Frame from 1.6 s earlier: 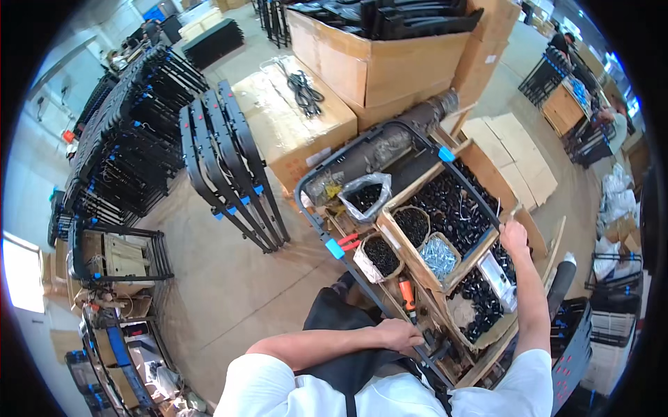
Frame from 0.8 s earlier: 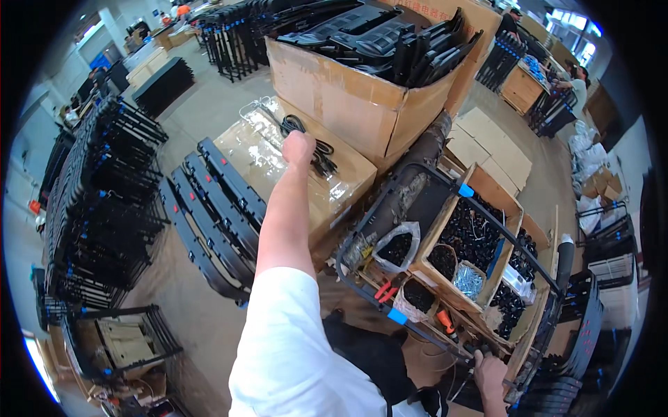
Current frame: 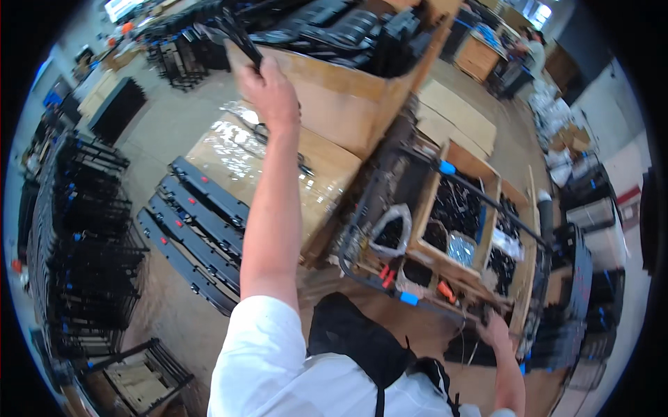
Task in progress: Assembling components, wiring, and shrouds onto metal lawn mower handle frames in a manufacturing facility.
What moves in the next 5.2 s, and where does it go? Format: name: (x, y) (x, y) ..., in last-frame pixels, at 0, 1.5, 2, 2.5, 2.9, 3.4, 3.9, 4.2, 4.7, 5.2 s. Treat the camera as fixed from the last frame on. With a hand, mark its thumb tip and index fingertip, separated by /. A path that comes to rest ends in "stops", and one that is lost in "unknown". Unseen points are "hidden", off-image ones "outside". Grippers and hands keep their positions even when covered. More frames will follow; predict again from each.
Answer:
black U-shaped metal handle frame with blue clips: (444, 242) (442, 235) (448, 246) (447, 246) (445, 246) (447, 245) (445, 241) (446, 248) (456, 248) (454, 243)
black power cord with exposed wires: (246, 50) (418, 262) (419, 263) (421, 262) (421, 260) (422, 259) (421, 261) (420, 262) (421, 257) (443, 278)
left hand: (264, 61)/(270, 67) (410, 273)/(402, 274) stops
right hand: (479, 323)/(488, 310) (481, 310)/(488, 314) (474, 323)/(484, 323) (485, 312)/(492, 323) (476, 331)/(484, 325) (483, 329)/(486, 323) (480, 325)/(482, 320) (482, 329)/(482, 324) (471, 315)/(477, 310) (462, 275)/(443, 272)

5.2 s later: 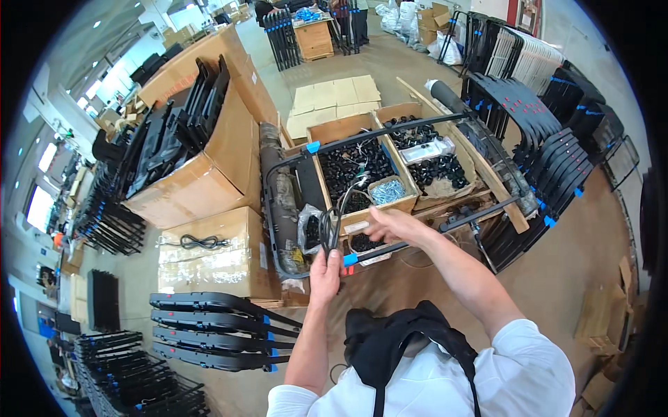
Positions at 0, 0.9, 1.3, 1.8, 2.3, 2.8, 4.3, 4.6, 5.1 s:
black power cord with exposed wires: (331, 229) (386, 289) (380, 306) (393, 317) (391, 337) (371, 325) (338, 302) (337, 300) (332, 302)
left hand: (335, 250)/(339, 261) (376, 322)/(368, 319) (293, 281)/(288, 251) (344, 320)/(367, 316) (349, 337)/(355, 330) (335, 310)/(346, 307) (316, 281)/(324, 286) (313, 282)/(320, 282) (314, 284)/(316, 285)
right hand: (372, 211)/(367, 220) (391, 179)/(379, 189) (394, 307)/(385, 316) (408, 320)/(400, 320) (397, 336)/(395, 341) (378, 329)/(378, 334) (343, 304)/(344, 312) (342, 305)/(343, 313) (338, 307)/(338, 314)

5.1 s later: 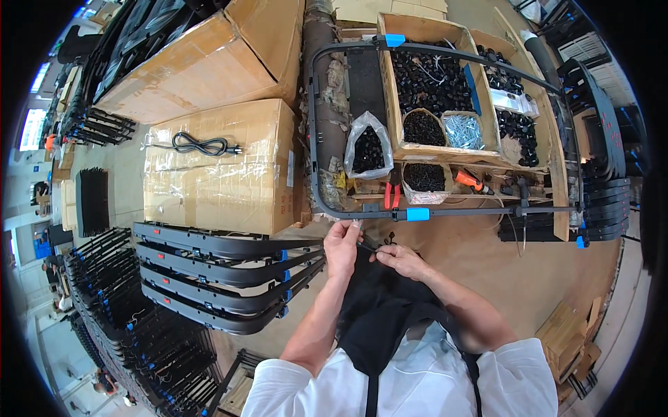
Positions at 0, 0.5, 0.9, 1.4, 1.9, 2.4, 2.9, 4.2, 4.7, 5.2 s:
black power cord with exposed wires: (372, 249) (370, 253) (367, 252) (365, 252) (364, 246) (356, 236) (355, 208) (357, 197) stops
left hand: (356, 223)/(357, 224) (353, 226)/(356, 230) (353, 230)/(355, 233) (355, 230)/(355, 230) (369, 263)/(370, 254) (355, 260)/(361, 265) (356, 240)/(360, 236) (362, 220)/(369, 222) stops
right hand: (377, 256)/(373, 263) (378, 262)/(373, 268) (377, 264)/(372, 270) (371, 262)/(367, 269) (367, 246)/(361, 254) (353, 203)/(367, 209) (366, 124)/(361, 137) (377, 153)/(379, 152) (367, 153)/(372, 149) (390, 194)/(388, 187)

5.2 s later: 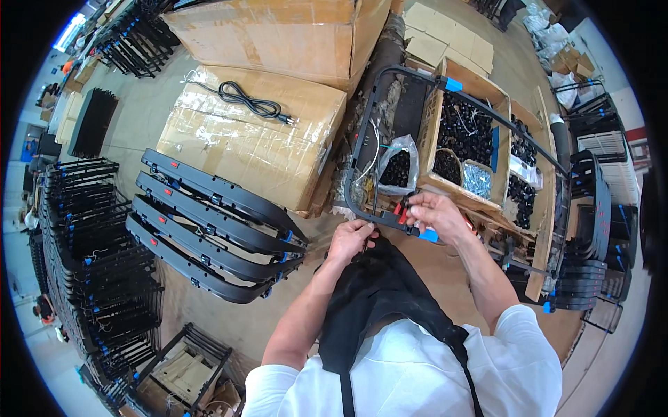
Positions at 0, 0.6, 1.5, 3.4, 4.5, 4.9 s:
black power cord with exposed wires: (374, 206) (383, 232) (348, 236) (379, 215) (405, 237) (416, 239)
red-handled pliers: (402, 211) (402, 211) hidden (406, 205) (368, 249) (367, 254)
small black cord clip: (407, 204) (368, 230) (362, 225) hidden hidden hidden
left hand: (371, 225)/(375, 229) (367, 222)/(368, 228) (362, 233)/(360, 226) (363, 236)/(366, 240) (364, 231)/(368, 238) (362, 229)/(365, 233)
right hand: (412, 210)/(408, 204) (372, 224)/(369, 225) (376, 226)/(369, 223) (400, 208)/(406, 211) (377, 275)/(387, 244) (377, 279)/(388, 241)

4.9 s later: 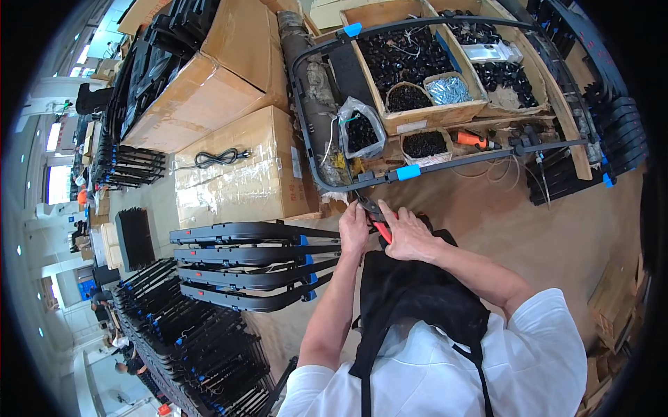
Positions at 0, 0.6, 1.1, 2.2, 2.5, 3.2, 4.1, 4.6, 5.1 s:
black power cord with exposed wires: (353, 188) (348, 189) (356, 177) (366, 131) stops
red-handled pliers: (378, 223) (370, 224) (365, 213) (395, 193) (431, 177) (398, 169) stops
black vented plastic shroud: hidden hidden hidden hidden hidden (149, 53) (199, 7) (337, 104) (333, 116)
left hand: (360, 203)/(367, 204) (356, 169)/(344, 169) (361, 159)/(354, 162) (356, 162)/(350, 168) (390, 159)/(385, 163) (182, 62)/(150, 66) (154, 79)/(117, 37) (153, 56)/(147, 49) (255, 94)/(256, 89)
right hand: (396, 242)/(387, 201) (382, 240)/(370, 204) (368, 234)/(366, 200) (395, 212)/(398, 210) (422, 176)/(427, 172) (446, 199)/(442, 190) outside (348, 113)/(355, 118) (344, 137)/(350, 131)

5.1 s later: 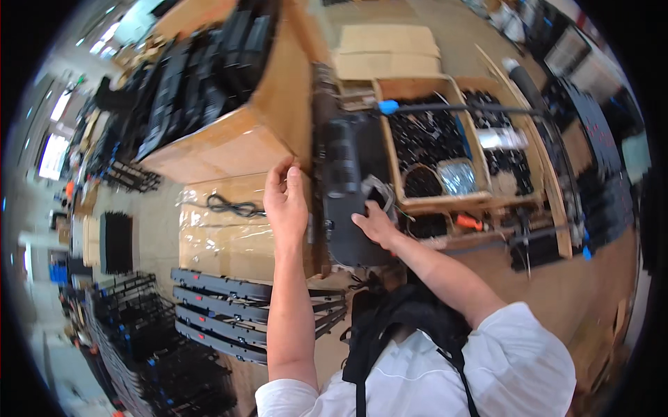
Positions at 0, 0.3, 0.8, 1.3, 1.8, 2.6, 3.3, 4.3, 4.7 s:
black vented plastic shroud: (353, 193) (339, 182) (339, 182) (339, 182) (339, 182) (339, 182) (339, 182) (342, 186) (346, 186)
orange pneumatic screwdriver: (470, 222) (470, 222) (470, 222) (462, 223) (484, 229) (523, 223) (410, 185) (337, 152) (341, 153)
handful of small black screws: hidden hidden hidden (418, 234) (424, 228) (433, 219) (371, 209) hidden hidden
left hand: (296, 171)/(295, 161) (427, 225)/(429, 222) (414, 242)/(422, 234) (423, 227)/(422, 233) (430, 222)/(433, 229) (432, 197)/(436, 207) (354, 197)/(364, 195) (328, 203)/(325, 201) (339, 202)/(327, 196)
right hand: (359, 213)/(363, 206) (467, 244)/(461, 246) (466, 272)/(461, 275) (452, 220)/(449, 226) (477, 228)/(473, 223) (505, 229)/(512, 204) (396, 200)/(392, 171) (324, 172)/(317, 151) (329, 172)/(323, 151)

